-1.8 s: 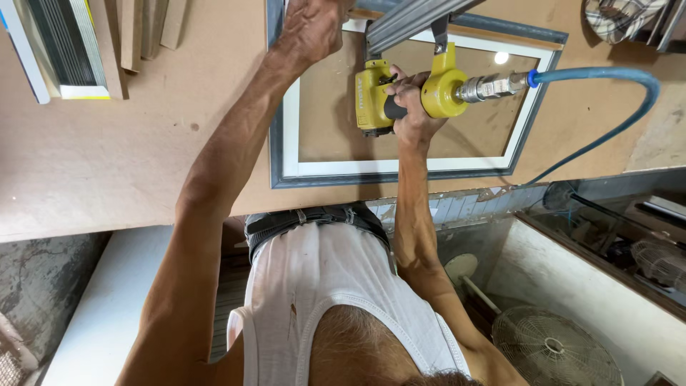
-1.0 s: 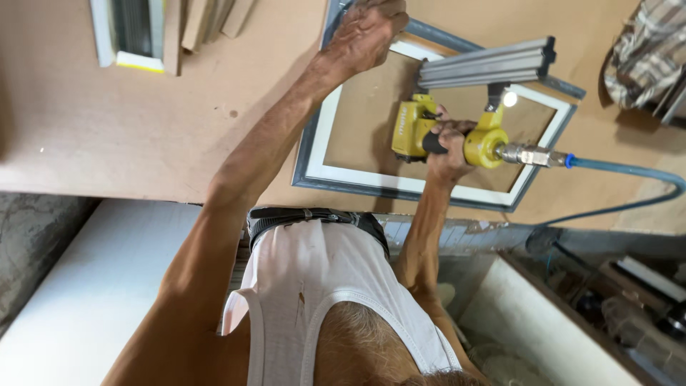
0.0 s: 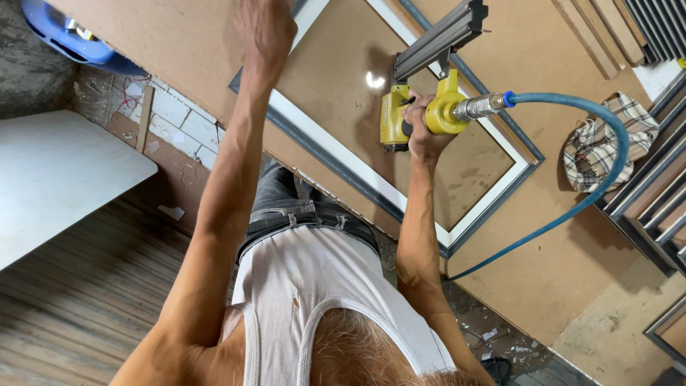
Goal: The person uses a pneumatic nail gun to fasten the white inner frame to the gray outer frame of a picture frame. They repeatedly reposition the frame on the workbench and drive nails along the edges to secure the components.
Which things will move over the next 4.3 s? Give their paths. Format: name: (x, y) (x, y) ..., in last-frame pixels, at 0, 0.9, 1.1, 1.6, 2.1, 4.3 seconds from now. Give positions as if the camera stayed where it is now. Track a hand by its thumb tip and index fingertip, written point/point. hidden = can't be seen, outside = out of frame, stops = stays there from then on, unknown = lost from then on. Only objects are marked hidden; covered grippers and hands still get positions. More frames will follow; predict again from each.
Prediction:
yellow pneumatic nail gun with blue hose: (423, 107) (434, 71) (428, 46) (426, 35) (395, 64) (508, 273)
gray and white picture frame: (386, 113) (386, 113) (386, 113) (386, 113) (386, 113) (420, 98)
long thin wooden strip: (416, 30) (416, 30) (416, 30) (416, 30) (416, 30) (404, 175)
short thin wooden strip: hidden (271, 89) (268, 89) (270, 92) (267, 92) (548, 193)
left hand: (279, 17)/outside (313, 54)/(314, 38) (313, 49)/(315, 30) (312, 51)/(316, 29) (305, 68)/(302, 43) (565, 155)/(551, 156)
right hand: (417, 108)/(417, 110) (435, 85)/(438, 73) (427, 63)/(430, 47) (425, 52)/(430, 37) (393, 89)/(397, 82) (507, 277)/(519, 277)

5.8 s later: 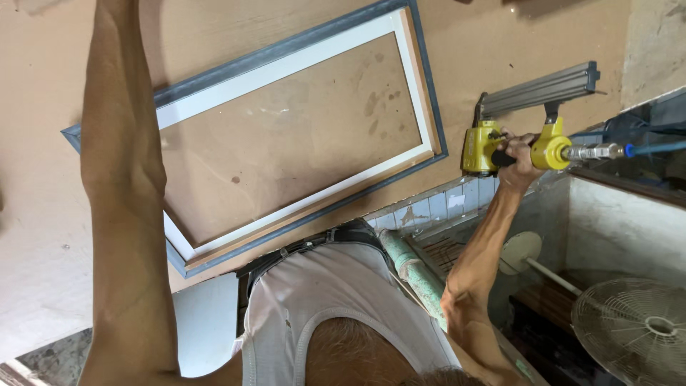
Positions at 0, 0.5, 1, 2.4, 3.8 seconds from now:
yellow pneumatic nail gun with blue hose: (517, 142) (510, 137) (515, 130) (515, 143) (414, 100)
long thin wooden strip: hidden (198, 46) (177, 93) (204, 93) (194, 112)
right hand: (518, 145)/(529, 139) (517, 133)/(523, 132) (521, 129)/(532, 122) (520, 142)/(527, 136) (419, 105)/(426, 103)

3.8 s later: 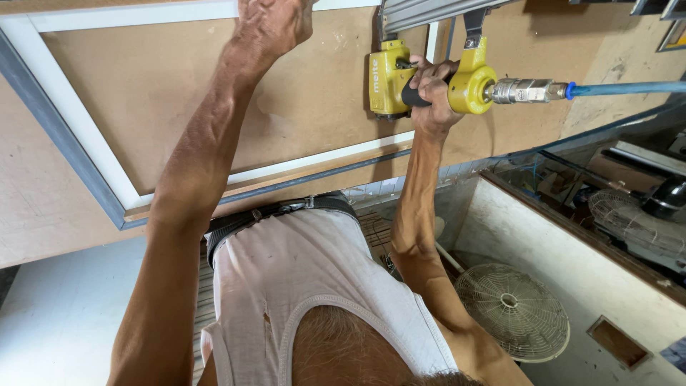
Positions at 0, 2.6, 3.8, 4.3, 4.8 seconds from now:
yellow pneumatic nail gun with blue hose: (429, 77) (511, 124) (492, 88) stops
gray and white picture frame: (241, 91) (274, 49) outside outside outside
long thin wooden strip: (289, 177) (286, 142) (170, 153) outside outside
short thin wooden strip: (443, 38) (424, 81) (322, 117) hidden hidden
long thin wooden strip: (161, 2) hidden hidden outside hidden
left hand: outside/(302, 1) (96, 109)/(57, 97) outside outside outside
right hand: (428, 83)/(436, 83) (541, 125)/(538, 132) (280, 88)/(244, 80) unknown

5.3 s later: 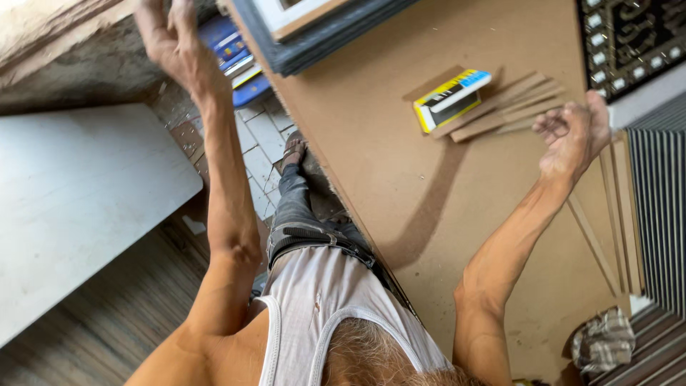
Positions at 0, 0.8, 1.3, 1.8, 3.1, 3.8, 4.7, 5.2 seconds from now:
yellow pneumatic nail gun with blue hose: outside outside outside outside outside outside (521, 370) (522, 366)
gray and white picture frame: hidden hidden hidden (549, 262) (503, 301) stops
long thin wooden strip: (592, 238) (592, 238) (592, 238) (592, 238) hidden (510, 253) (480, 230) (475, 229)

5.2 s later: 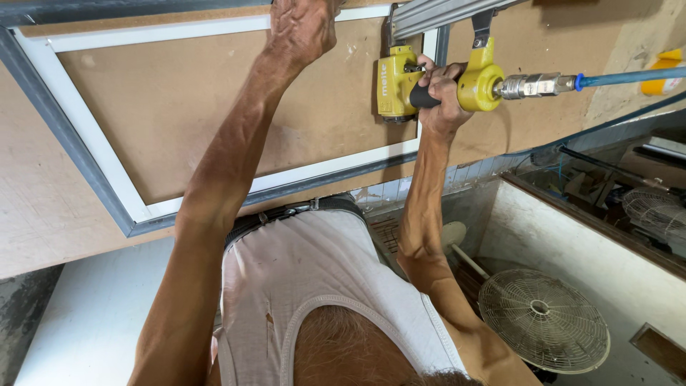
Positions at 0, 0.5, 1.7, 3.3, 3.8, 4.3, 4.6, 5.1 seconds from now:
yellow pneumatic nail gun with blue hose: (434, 80) (375, 90) (177, 119) (265, 136) (273, 179) (253, 131) (142, 120) (59, 141)
gray and white picture frame: (247, 107) (245, 106) (250, 98) (255, 80) stops
long thin wooden strip: (214, 15) (211, 17) outside outside outside outside hidden hidden
short thin wooden strip: hidden hidden hidden hidden (81, 106) (140, 173) (94, 94) (108, 93)
left hand: (322, 7)/(330, 6) (303, 11)/(303, 10) (170, 6)/(171, 10) unknown
right hand: (438, 80)/(448, 81) (385, 98)/(392, 99) (275, 88)/(282, 73) (304, 52)/(308, 41) (286, 58)/(287, 62) (317, 48)/(317, 43) (247, 16)/outside (200, 22)/(171, 2)

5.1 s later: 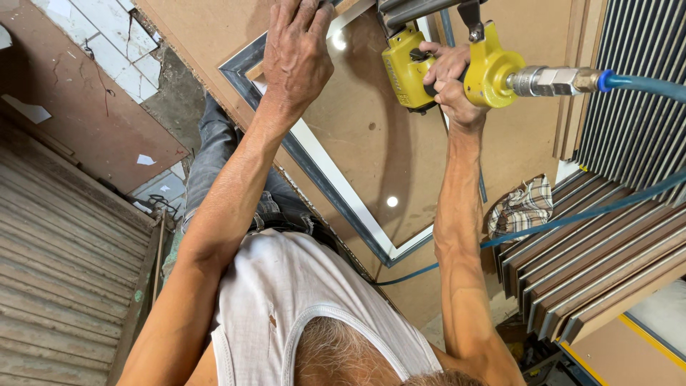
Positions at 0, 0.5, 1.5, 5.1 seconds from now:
yellow pneumatic nail gun with blue hose: (450, 66) (412, 90) (392, 110) (419, 298)
gray and white picture frame: (364, 123) (364, 123) (382, 124) (359, 130)
short thin wooden strip: (338, 13) (260, 66) (313, 11) (430, 224)
left hand: (311, 32)/(325, 4) (314, 45)/(321, 7) (286, 43)/(287, 29) unknown
right hand: (438, 87)/(455, 71) (404, 115)/(412, 110) (384, 139)/(393, 135) (423, 299)/(429, 303)

